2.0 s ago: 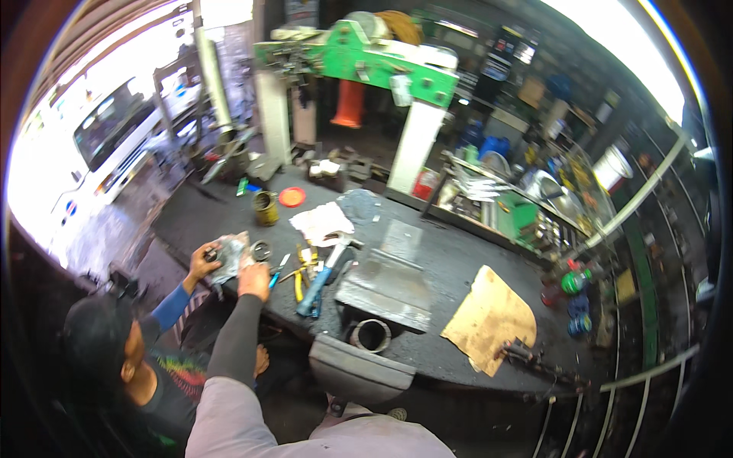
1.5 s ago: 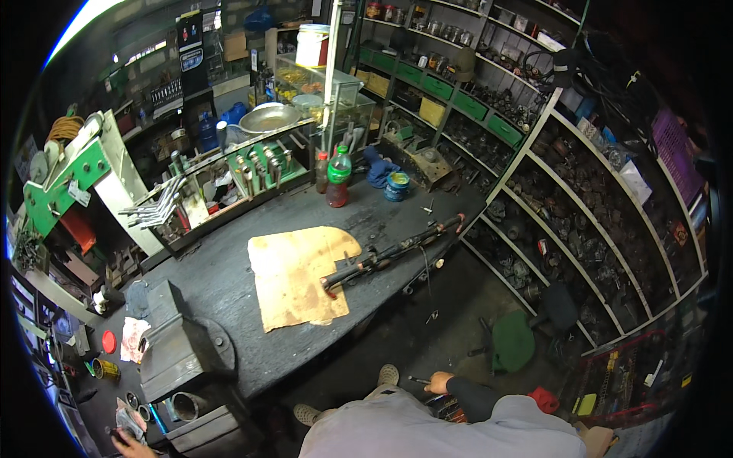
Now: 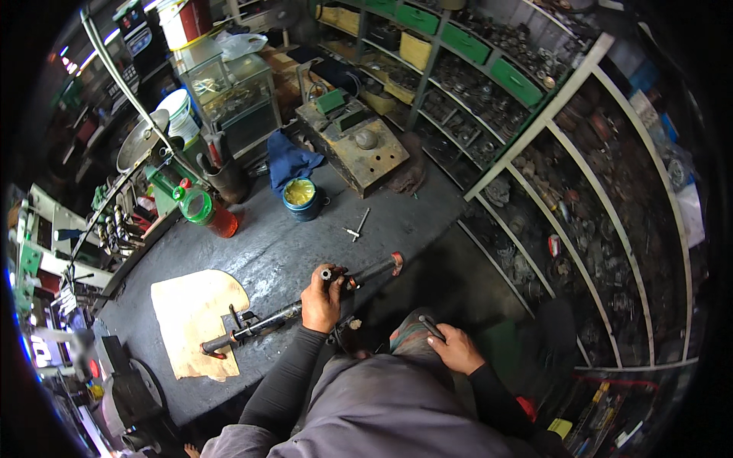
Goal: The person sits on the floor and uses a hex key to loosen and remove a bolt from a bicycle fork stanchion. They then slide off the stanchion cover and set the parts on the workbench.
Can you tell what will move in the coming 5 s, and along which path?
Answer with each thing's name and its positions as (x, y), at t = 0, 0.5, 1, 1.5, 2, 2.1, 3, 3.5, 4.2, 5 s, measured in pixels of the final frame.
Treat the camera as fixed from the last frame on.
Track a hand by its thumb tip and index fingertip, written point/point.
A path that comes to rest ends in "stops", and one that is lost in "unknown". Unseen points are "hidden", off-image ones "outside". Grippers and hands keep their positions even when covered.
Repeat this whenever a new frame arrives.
small T-shaped steel hammer: (433, 329) (410, 257) (392, 250) (356, 261) (351, 254) (358, 246) (361, 252) (356, 256) (365, 228) (396, 230)
dark steel wrench with hollow socket end: (330, 278) (313, 303) (323, 294) (336, 286) (329, 283) (318, 292) (336, 282) (336, 279) (328, 287) (326, 295)
left hand: (338, 278)/(332, 267) (327, 289)/(320, 280) (336, 285)/(327, 278) (344, 284)/(335, 282) (338, 279)/(334, 277) (332, 282)/(328, 278) (345, 280)/(334, 274) (346, 279)/(335, 275) (336, 284)/(333, 276) (337, 286)/(332, 275)
right hand: (429, 339)/(433, 331) (412, 266)/(404, 259) (404, 257)/(390, 248) (375, 265)/(359, 254) (370, 258)/(356, 250) (375, 250)/(361, 243) (383, 260)/(364, 244) (376, 265)/(356, 249) (381, 241)/(365, 228) (408, 240)/(398, 230)

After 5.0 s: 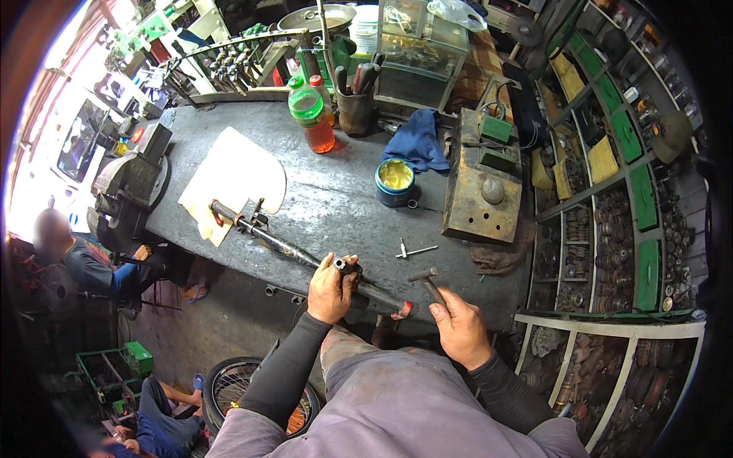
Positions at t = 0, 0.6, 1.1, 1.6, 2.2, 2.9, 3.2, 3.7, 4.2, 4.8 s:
small T-shaped steel hammer: (433, 289) (372, 271) (388, 275) (382, 280) (436, 279) (386, 276) (373, 262) (389, 258) (368, 257) (418, 256)
dark steel wrench with hollow socket end: (342, 267) (355, 268) (355, 267) (361, 263) (332, 273) (353, 271) (352, 272) (335, 269) (325, 266) (319, 268)
left hand: (348, 273)/(353, 261) (357, 273)/(359, 261) (357, 274)/(358, 265) (362, 275)/(359, 259) (342, 276)/(341, 269) (355, 278)/(352, 267) (355, 279)/(351, 267) (343, 275)/(342, 269) (335, 270)/(331, 265) (327, 270)/(324, 269)
right hand: (431, 306)/(434, 290) (382, 301)/(382, 271) (380, 298)/(382, 265) (388, 298)/(396, 285) (433, 296)/(438, 281) (389, 297)/(391, 273) (386, 284)/(388, 257) (377, 269)/(383, 267) (363, 269)/(373, 279) (365, 282)/(355, 267)

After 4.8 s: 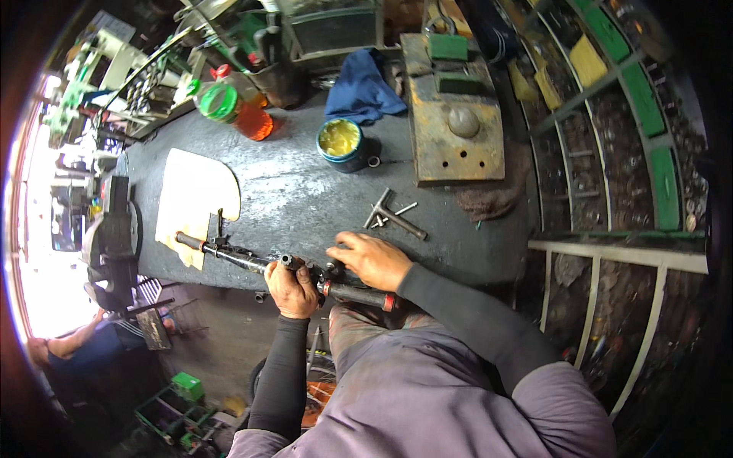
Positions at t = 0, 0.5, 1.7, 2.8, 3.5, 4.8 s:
black handlebar with red-trimmed grips: (275, 270) (274, 268) (259, 290) (158, 328) (216, 303) (294, 276)
dark steel wrench with hollow socket end: (293, 264) (298, 260) (288, 302) (149, 366) (216, 341) (325, 282)
left hand: (302, 265)/(300, 263) (304, 266)/(297, 259) (304, 305)/(287, 307) (158, 343)/(159, 331) (248, 323)/(216, 326) (330, 292)/(328, 284)
right hand: (347, 262)/(332, 250) (337, 272)/(327, 269) (338, 270)/(329, 258) (176, 323)/(164, 307) (266, 296)/(245, 282) (354, 272)/(344, 271)

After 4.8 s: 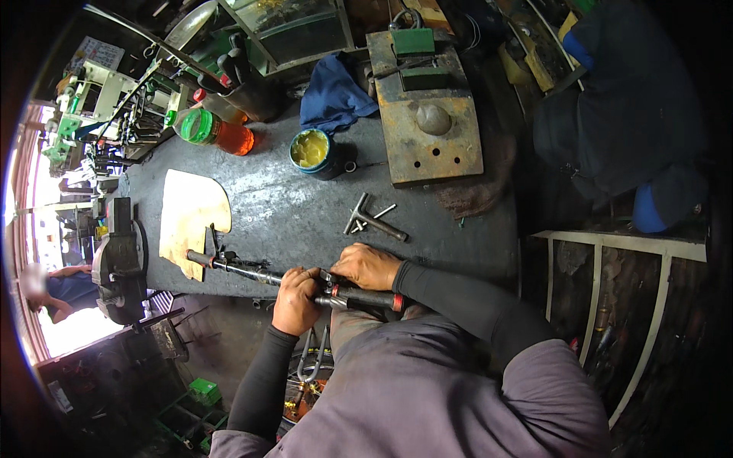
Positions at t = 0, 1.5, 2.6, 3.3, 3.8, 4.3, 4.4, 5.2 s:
black handlebar with red-trimmed grips: (284, 282) (280, 279) (280, 277) (284, 278) (278, 275) (270, 277) (270, 278) (275, 273)
dark steel wrench with hollow socket end: (314, 286) (268, 277) (309, 281) (314, 289) (322, 252) (283, 264) (292, 276) (320, 242)
left hand: (319, 296)/(316, 288) (283, 282)/(286, 280) (322, 281)/(320, 275) (330, 281)/(326, 277) (335, 267)/(322, 260) (296, 270)/(298, 263) (305, 279)/(303, 271) (338, 261)/(313, 253)
right hand: (343, 275)/(333, 275) (360, 297)/(355, 276) stops

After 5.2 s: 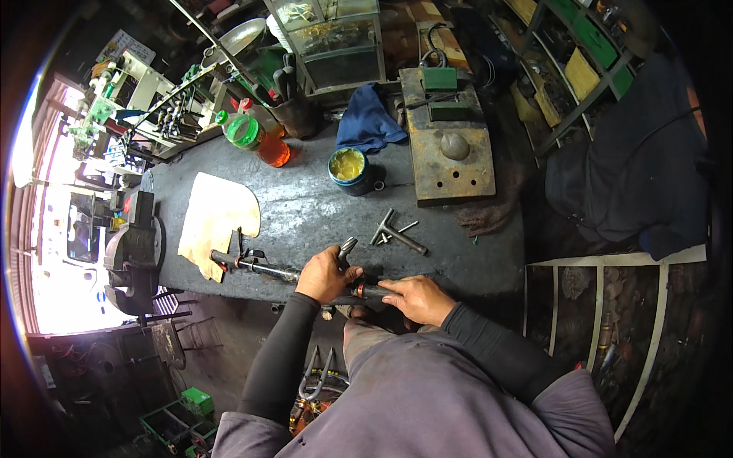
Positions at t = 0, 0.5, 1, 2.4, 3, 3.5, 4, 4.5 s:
black handlebar with red-trimmed grips: (300, 277) (303, 280) (307, 280) (306, 288) (303, 283) (311, 288) stops
dark steel wrench with hollow socket end: (345, 252) (283, 263) (312, 293) (313, 294) (350, 290) (348, 295) (334, 299) (339, 301)
left hand: (360, 270)/(337, 263) (299, 270)/(298, 270) (334, 295)/(322, 278) (324, 296)/(315, 281) (347, 296)/(344, 288) (349, 300)/(345, 285) (343, 301)/(333, 292) (345, 303)/(336, 296)
right hand: (384, 300)/(380, 284) (381, 299)/(377, 282) (383, 299)/(380, 280) (389, 299)/(382, 281) (399, 291)/(395, 275) (388, 274)/(376, 265) (366, 283)/(354, 276) (365, 285)/(354, 279)

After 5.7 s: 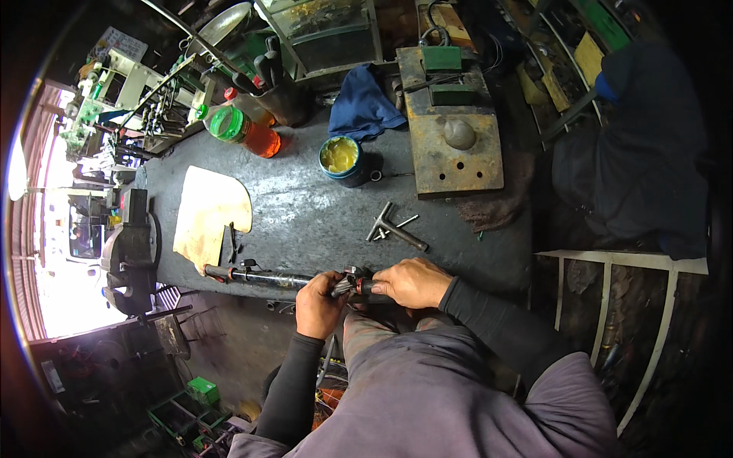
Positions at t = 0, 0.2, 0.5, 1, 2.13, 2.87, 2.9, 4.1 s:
small T-shaped steel hammer: (399, 231) (399, 231) (399, 231) (399, 231) (401, 228) (384, 286) (380, 288) (397, 285)
dark steel wrench with hollow socket end: (340, 289) (337, 287) (300, 271) (333, 286) (355, 276) (365, 273) (367, 272) (369, 269)
left hand: (347, 293)/(337, 278) (341, 293)/(334, 279) (313, 287)/(313, 276) (345, 283)/(340, 274) (362, 279)/(356, 269) (369, 280)/(360, 264) stops
right hand: (375, 289)/(376, 282) (373, 286)/(377, 283) (374, 287)/(375, 282) (373, 286)/(377, 284) (414, 243)/(424, 235) (393, 314)/(400, 307) (392, 315)/(399, 307) (399, 312)/(408, 306)

